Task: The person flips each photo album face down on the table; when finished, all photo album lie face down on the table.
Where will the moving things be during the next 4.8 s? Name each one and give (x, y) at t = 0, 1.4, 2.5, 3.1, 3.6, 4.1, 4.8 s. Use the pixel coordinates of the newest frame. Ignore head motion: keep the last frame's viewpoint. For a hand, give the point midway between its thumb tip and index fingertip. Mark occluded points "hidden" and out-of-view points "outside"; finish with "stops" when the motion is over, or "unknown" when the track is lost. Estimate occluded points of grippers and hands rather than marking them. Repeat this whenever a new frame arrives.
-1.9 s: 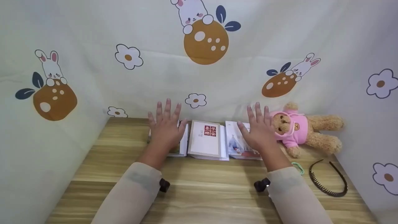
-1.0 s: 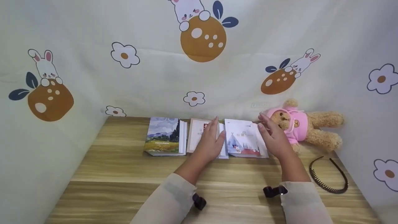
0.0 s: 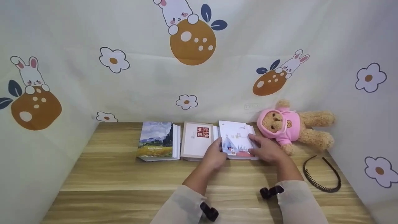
left hand: (220, 147) (231, 135) (243, 148) (239, 151) (202, 137) (182, 136) (182, 146)
right hand: (246, 144) (239, 129) (253, 135) (254, 140) (230, 131) (205, 134) (199, 147)

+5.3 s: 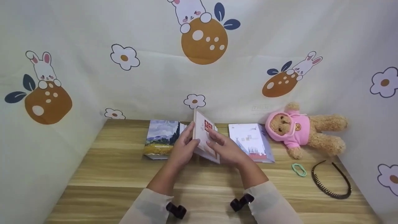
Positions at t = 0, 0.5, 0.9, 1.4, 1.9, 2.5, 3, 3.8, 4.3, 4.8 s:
left hand: (194, 132) (203, 134) (201, 134) (204, 142) (206, 146) (203, 152) (202, 149) (145, 132) (144, 140) (144, 124)
right hand: (205, 137) (208, 126) (207, 129) (211, 130) (211, 134) (216, 141) (213, 140) (172, 137) (167, 140) (162, 131)

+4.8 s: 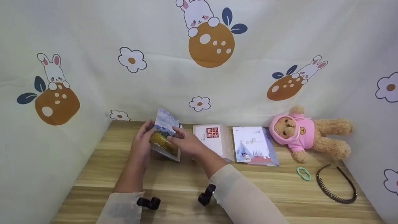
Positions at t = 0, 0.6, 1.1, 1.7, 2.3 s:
photo album with landscape painting cover: (166, 134) (172, 133) (171, 132) (175, 132) (167, 139)
left hand: (149, 126) (164, 130) (165, 130) (172, 136) (174, 150)
right hand: (167, 133) (171, 125) (172, 127) (181, 129) (181, 138)

